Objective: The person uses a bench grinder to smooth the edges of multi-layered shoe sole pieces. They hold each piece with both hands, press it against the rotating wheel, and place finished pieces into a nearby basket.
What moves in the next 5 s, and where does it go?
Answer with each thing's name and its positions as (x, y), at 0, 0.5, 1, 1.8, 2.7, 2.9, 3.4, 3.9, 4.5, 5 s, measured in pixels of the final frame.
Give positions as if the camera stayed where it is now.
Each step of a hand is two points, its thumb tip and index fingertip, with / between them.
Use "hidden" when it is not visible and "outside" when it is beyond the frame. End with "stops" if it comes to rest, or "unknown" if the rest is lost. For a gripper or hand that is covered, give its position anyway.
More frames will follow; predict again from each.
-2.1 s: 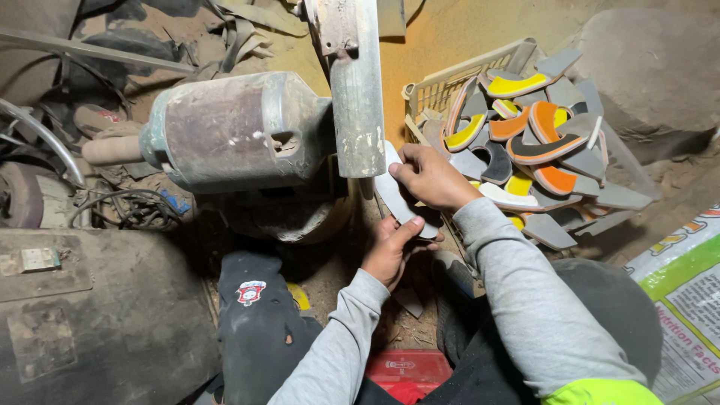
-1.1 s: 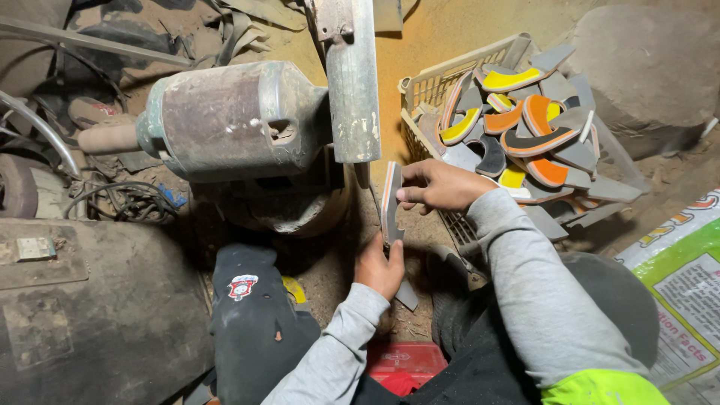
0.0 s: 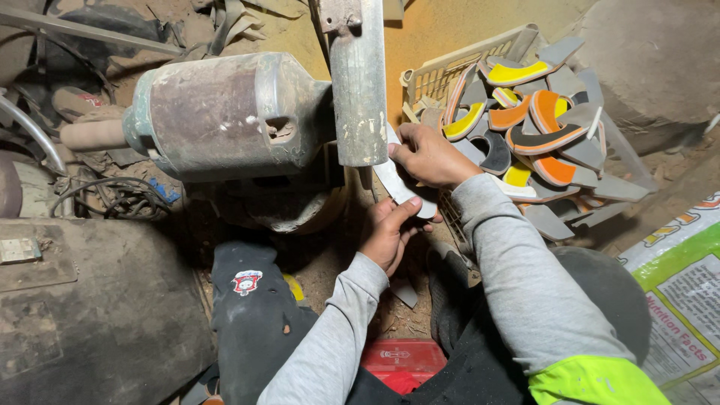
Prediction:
curved gray layered sole piece: (393, 182) (393, 208) (410, 193) (409, 180) (417, 184) (406, 183) (407, 201) (392, 172) (393, 165) (392, 162)
left hand: (415, 200)/(426, 199) (405, 247)/(400, 233) (400, 233)/(393, 216) (432, 215)/(431, 212) (431, 204)/(440, 217) (433, 225)/(436, 233) (437, 234)/(430, 223) (461, 199)/(458, 184) (462, 172)/(482, 163) (422, 205)/(421, 201)
right hand: (388, 149)/(401, 153) (402, 203)/(397, 199) (433, 172)/(447, 131) (401, 166)/(405, 162) (394, 149)/(398, 145) (399, 168)/(402, 166) (397, 195)/(408, 181) (399, 178)/(408, 165) (399, 170)/(405, 161) (394, 162)/(396, 149)

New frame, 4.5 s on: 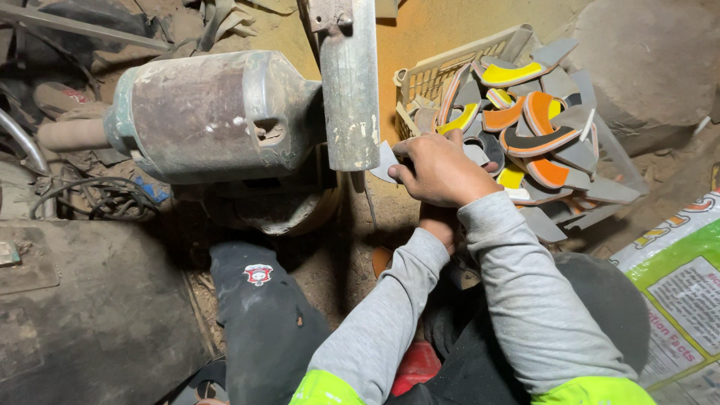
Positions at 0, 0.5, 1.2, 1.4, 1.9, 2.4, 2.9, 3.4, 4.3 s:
curved gray layered sole piece: (386, 166) (385, 163) (377, 166) (376, 165) (381, 163) (404, 187) (400, 184) (378, 170) (395, 188)
left hand: (455, 174)/(475, 165) (415, 207)/(414, 203) (393, 194)/(401, 202) (391, 188)/(399, 197) (424, 216)/(421, 229) (425, 229)/(421, 234) (423, 223)/(422, 227) (405, 199)/(411, 204) (401, 232)/(393, 218)
right hand: (392, 171)/(398, 163) (387, 164)/(389, 151) (390, 147)/(386, 143) (389, 141)/(387, 138) (384, 170)/(393, 165) (410, 185)/(419, 191) (403, 175)/(409, 185) (380, 156)/(388, 157) (402, 189)/(400, 192)

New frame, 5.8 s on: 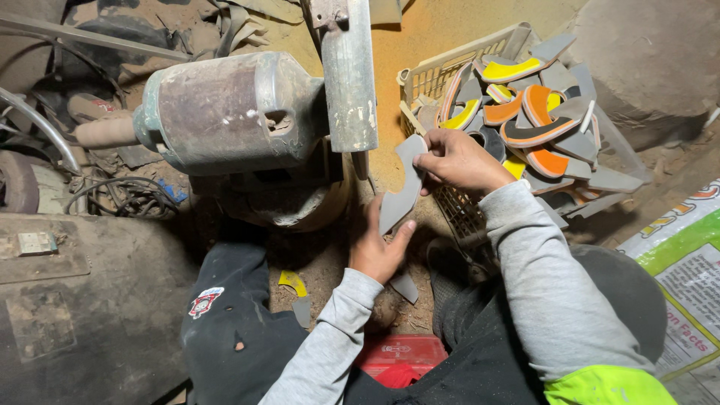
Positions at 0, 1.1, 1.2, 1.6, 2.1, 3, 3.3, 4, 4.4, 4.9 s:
curved gray layered sole piece: (406, 186) (386, 173) (386, 174) (381, 167) (386, 180) (383, 160) (375, 166) (373, 167) (373, 180) (391, 203)
left hand: (405, 225)/(381, 197) (399, 202)/(404, 198) (404, 201)/(408, 200) (393, 187)/(402, 174) (420, 211)/(428, 211) (378, 192)/(372, 184) (377, 189)/(375, 179) (374, 189)/(375, 180) (372, 222)/(374, 214) (379, 240)/(359, 211)
right hand: (417, 159)/(419, 162) (388, 163)/(399, 141) (388, 161)/(401, 137) (390, 143)/(406, 113) (387, 172)/(396, 137) (385, 172)/(390, 139) (383, 169)/(387, 135) (378, 167)/(384, 134) (376, 198)/(376, 164) (397, 221)/(387, 186)

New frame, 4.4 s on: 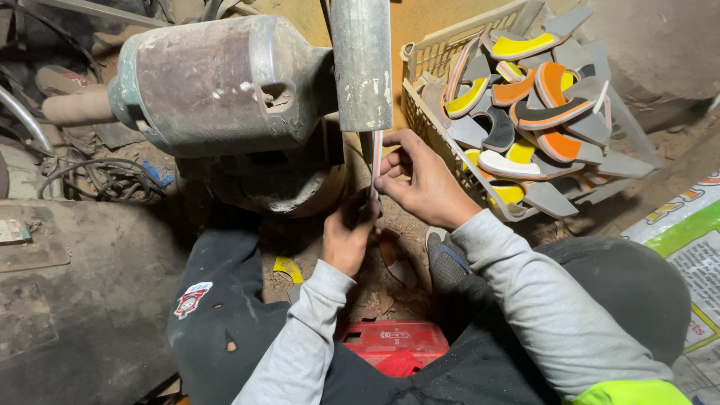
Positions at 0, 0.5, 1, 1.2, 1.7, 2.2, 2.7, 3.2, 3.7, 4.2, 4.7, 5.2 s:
curved gray layered sole piece: (376, 163) (396, 189) (379, 154) (378, 154) (380, 161) (385, 203) (380, 161) (377, 172) (383, 173) (377, 176) (390, 190) (381, 180)
left hand: (375, 208)/(376, 200) (383, 227)/(361, 196) (381, 180)/(375, 165) (380, 177)/(376, 161) (380, 190)/(378, 181) (384, 239)/(363, 211) (383, 204)/(376, 188) (377, 223)/(377, 211) (385, 216)/(373, 187) (376, 199)/(379, 190) (383, 226)/(361, 195) (384, 223)/(374, 198)
right hand: (380, 183)/(380, 146) (402, 207)/(392, 170) (390, 150)/(392, 123) (387, 147)/(389, 121) (383, 151)/(381, 128) (392, 214)/(383, 180) (385, 167)/(389, 150) (382, 188)/(386, 170) (388, 187)/(392, 170) (380, 163)/(385, 149) (403, 203)/(390, 175) (388, 190)/(390, 169)

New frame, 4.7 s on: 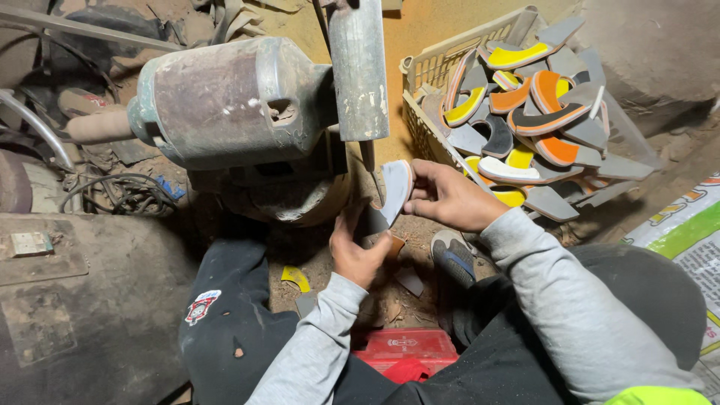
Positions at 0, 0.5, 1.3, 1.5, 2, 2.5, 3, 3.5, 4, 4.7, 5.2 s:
curved gray layered sole piece: (393, 197) (384, 188) (394, 183) (390, 168) (381, 175) (391, 177) (379, 170) (380, 183) (388, 172) (378, 207) (380, 191)
left hand: (387, 233)/(365, 202) (387, 229)/(378, 206) (403, 220)/(382, 190) (398, 206)/(384, 178) (384, 194)/(386, 179) (397, 217)/(375, 185) (386, 197)/(384, 180) (381, 212)/(382, 202) (399, 213)/(382, 187) (389, 244)/(374, 226) (383, 214)/(385, 202)
right hand: (405, 209)/(391, 183) (390, 197)/(392, 177) (418, 164)/(430, 156) (401, 176)/(400, 140) (385, 158)/(387, 137) (399, 185)/(400, 161) (388, 159)/(388, 141) (384, 177)/(386, 160) (398, 180)/(395, 151) (384, 214)/(383, 201) (382, 178)/(388, 165)

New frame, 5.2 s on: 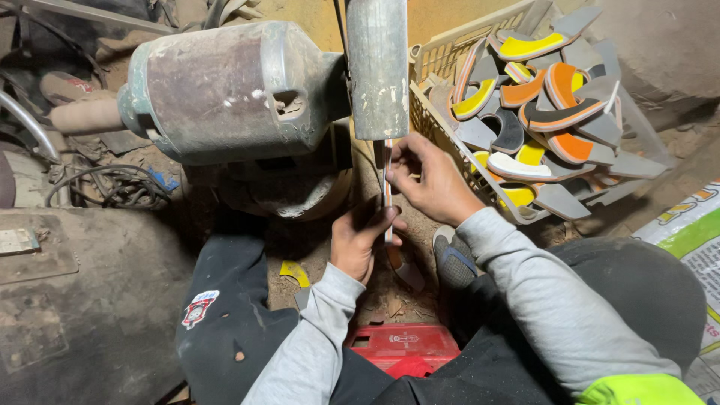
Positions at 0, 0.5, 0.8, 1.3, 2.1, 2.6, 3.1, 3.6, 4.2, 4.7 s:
curved gray layered sole piece: (387, 188) (387, 190) (389, 167) (389, 211) (389, 206) (384, 200) (398, 199) (388, 205) (497, 64) (499, 81)
left hand: (390, 212)/(392, 199) (400, 229)/(378, 205) (398, 200)/(393, 184) (400, 242)/(393, 228) (403, 240)/(392, 223) (404, 234)/(375, 212) (412, 236)/(379, 212) (395, 231)/(395, 225) (397, 247)/(382, 235) (408, 266)/(412, 253)
right hand: (390, 174)/(396, 161) (398, 190)/(397, 170) (397, 151)/(404, 134) (393, 204)/(392, 180) (397, 197)/(395, 174) (402, 197)/(394, 176) (423, 192)/(415, 187) (393, 190)/(391, 169) (541, 82)/(539, 71) (502, 129)/(504, 114)

